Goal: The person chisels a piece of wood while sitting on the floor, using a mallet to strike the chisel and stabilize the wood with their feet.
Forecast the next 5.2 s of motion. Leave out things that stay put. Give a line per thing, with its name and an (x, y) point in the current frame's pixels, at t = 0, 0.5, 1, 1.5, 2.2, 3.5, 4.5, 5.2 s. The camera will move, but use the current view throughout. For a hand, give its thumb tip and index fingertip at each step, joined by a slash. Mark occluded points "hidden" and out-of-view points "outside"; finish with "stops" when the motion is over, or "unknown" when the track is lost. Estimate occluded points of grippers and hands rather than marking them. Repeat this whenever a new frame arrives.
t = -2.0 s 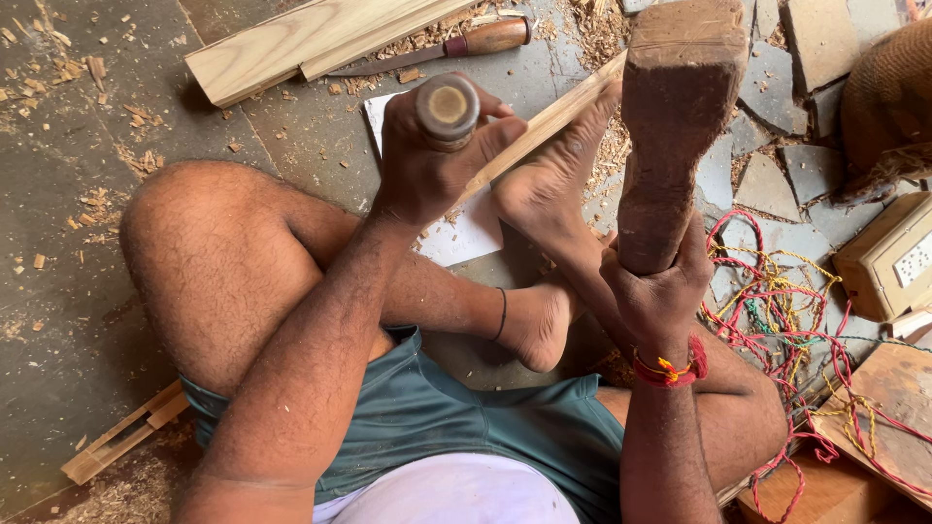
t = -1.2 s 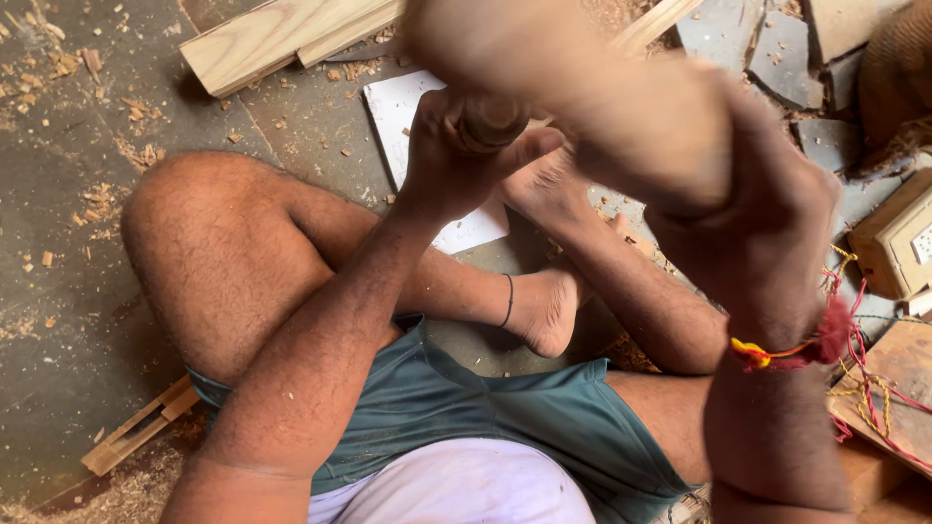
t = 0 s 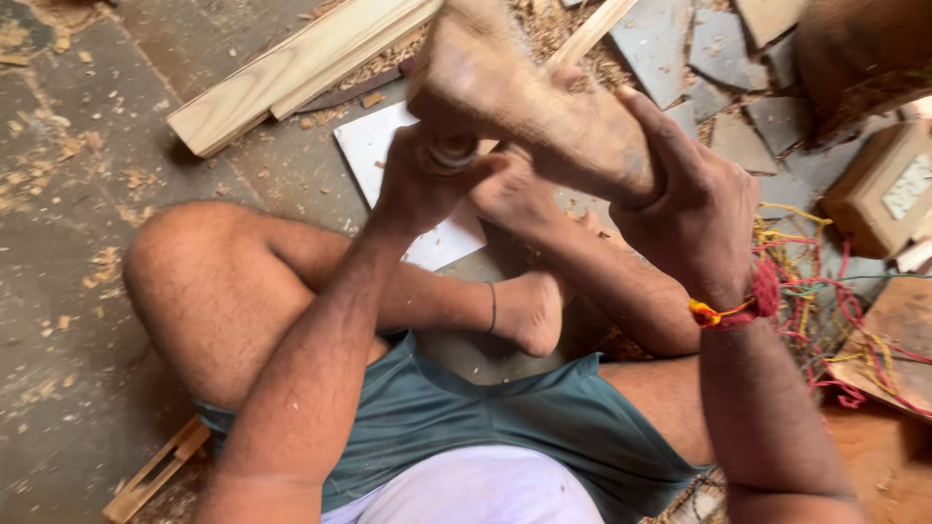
wooden club mallet: (532, 116) (638, 150) (638, 168) stops
chisel with metal-ringed wooden handle: (450, 148) (345, 92) (416, 162) (530, 164) (565, 179) (728, 192) (708, 165) (513, 142)
long golden-brown notched wooden plank: (582, 44) (582, 44) (582, 44) (521, 57) (503, 72) (481, 95) (489, 84) (853, 204)
left hand: (505, 165)/(490, 134) (403, 100)/(386, 90) (479, 182)/(481, 168) (380, 177)/(356, 126) (369, 139)/(347, 106) (358, 137)/(359, 84) (350, 119)/(361, 87) (439, 145)/(464, 109)
right hand: (628, 189)/(638, 98) (600, 218)/(638, 180) (490, 260)/(520, 209) (546, 225)/(547, 209) (569, 241)/(569, 225) (710, 213)/(702, 186) (691, 194)/(687, 167) (534, 230)/(494, 221)

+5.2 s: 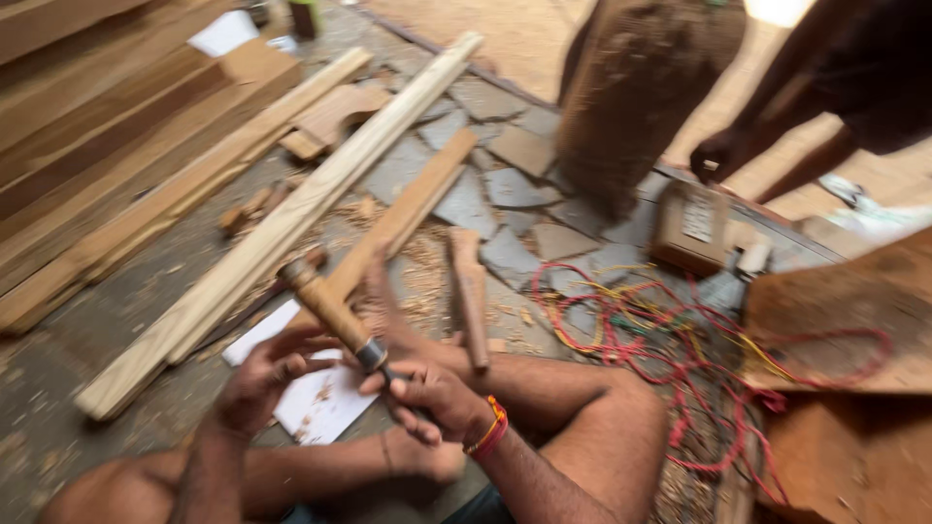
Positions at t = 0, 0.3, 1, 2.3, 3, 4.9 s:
chisel with metal-ringed wooden handle: (349, 332) (284, 405) (217, 351) hidden (245, 319) hidden
left hand: (299, 360)/(326, 327) (264, 428)/(299, 357) (223, 334)/(217, 315) (288, 325)/(301, 305) (260, 290)/(274, 298) (335, 322)/(328, 306)
right hand: (396, 382)/(369, 391) (367, 432)/(350, 418) (556, 286)/(486, 281) (167, 386)/(158, 328) (218, 295)/(210, 261) (187, 341)/(203, 317)

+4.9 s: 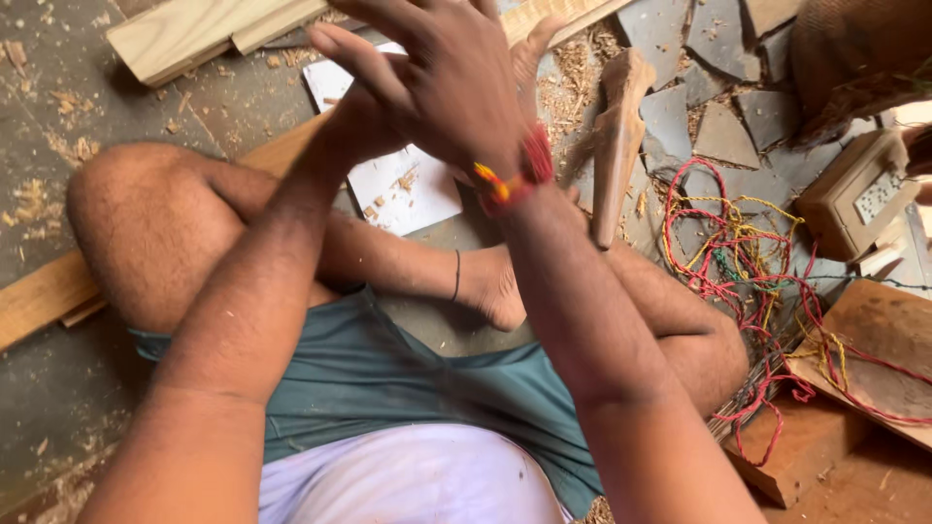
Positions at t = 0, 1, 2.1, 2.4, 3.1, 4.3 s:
chisel with metal-ringed wooden handle: hidden (592, 120) (645, 111) (579, 120) (608, 132) (374, 97)
long golden-brown notched wooden plank: (299, 146) (384, 116) (322, 141) (371, 115) (402, 130) (290, 148)
left hand: (451, 98)/(447, 70) (403, 112)/(390, 84) (397, 143)/(403, 92) (372, 140)/(382, 78) (393, 143)/(390, 102) (357, 80)/(418, 17)
right hand: (317, 29)/outside (581, 195)/(570, 210) (615, 191)/(593, 213) (569, 188)/(549, 204) (572, 183)/(567, 205) (405, 260)/(414, 225)

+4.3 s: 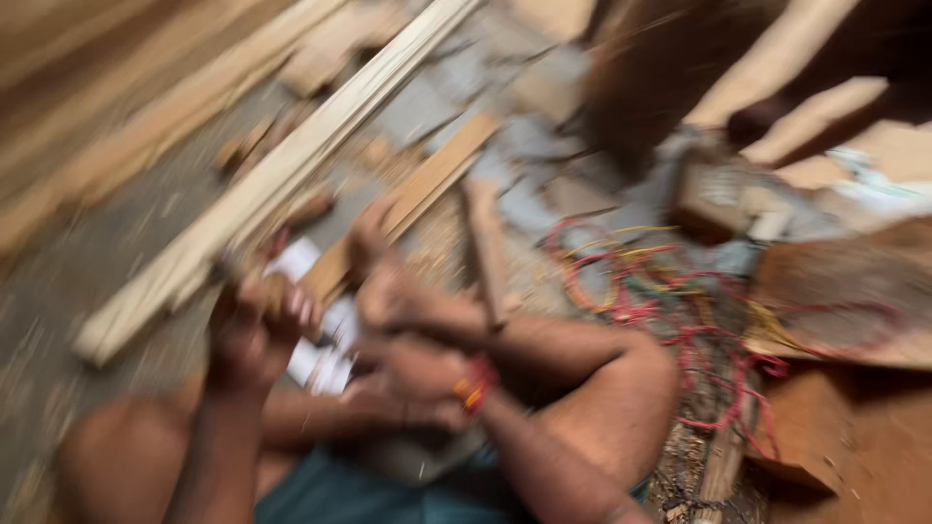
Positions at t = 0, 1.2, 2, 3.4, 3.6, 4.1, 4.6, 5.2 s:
wooden club mallet: (485, 247) (512, 180) (346, 251) (514, 184) (553, 185) (634, 233) (507, 167) (475, 233)
chisel with metal-ringed wooden handle: (265, 298) (339, 284) (310, 281) (310, 260) (308, 265) (308, 264) (300, 260) (346, 240)
left hand: (241, 294)/(287, 235) (370, 299)/(353, 292) (351, 303)/(340, 290) (350, 279)/(338, 267) (349, 283)/(335, 270) (347, 287)/(334, 278) (347, 275)/(332, 263) (370, 261)/(354, 253)
right hand: (330, 411)/(331, 379) (502, 265)/(518, 226) (425, 316)/(439, 285) (494, 306)/(510, 287) (494, 306)/(501, 295) (341, 297)/(329, 216) (484, 313)/(502, 301) (435, 290)/(443, 268)

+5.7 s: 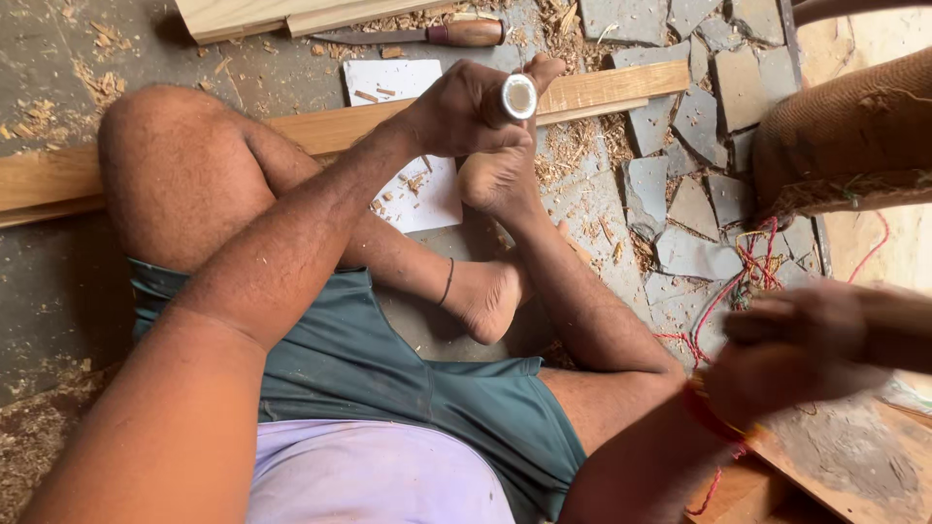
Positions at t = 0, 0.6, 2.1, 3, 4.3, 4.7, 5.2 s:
wooden club mallet: (874, 326) (751, 166) (850, 373) (867, 361) (631, 205) stops
chisel with metal-ringed wooden handle: (510, 100) (503, 98) (497, 100) (494, 115) (443, 103) stops
left hand: (523, 144)/(521, 131) (522, 144)/(517, 124) (519, 148)/(514, 129) (510, 163)/(501, 142) (485, 127)/(474, 109) stops
right hand: (511, 157)/(545, 119) (614, 269)/(644, 268) (476, 154)/(538, 72) (487, 164)/(538, 70) (565, 291)/(579, 290) (566, 292)/(584, 288) (563, 295)/(585, 282)

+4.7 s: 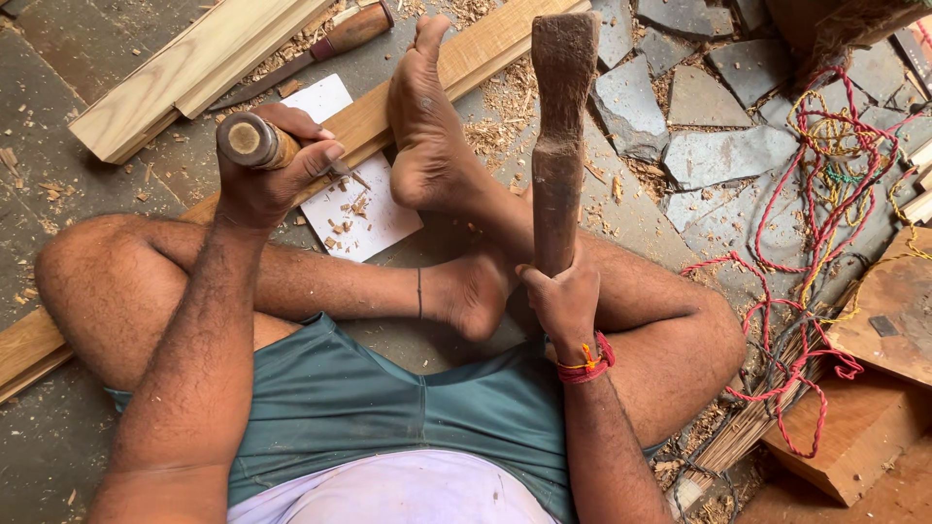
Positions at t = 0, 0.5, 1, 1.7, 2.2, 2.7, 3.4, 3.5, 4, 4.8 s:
wooden club mallet: (559, 143) (552, 147) outside (894, 220) (626, 111) (541, 169) (535, 127) (534, 121) (530, 87) (667, 260)
chisel with metal-ringed wooden handle: (280, 150) (286, 151) (306, 145) (327, 135) (241, 145) (293, 141) (309, 148) (313, 147) (287, 136) (302, 136)
left hand: (338, 150)/(316, 140) (346, 149)/(326, 140) (369, 155)/(352, 148) (378, 156)/(364, 143) (308, 164)/(284, 122) (356, 168)/(344, 144) (363, 175)/(347, 157) (364, 174)/(346, 155) (347, 165)/(328, 148) (358, 161)/(335, 141)
right hand: (521, 266)/(544, 252) (519, 270)/(543, 245) (402, 213)/(421, 23) (598, 213)/(633, 180) (531, 262)/(546, 260) (495, 294)/(512, 286) (366, 190)/(384, 70) (365, 188)/(381, 72) (520, 233)/(540, 214) (531, 285)/(560, 255)

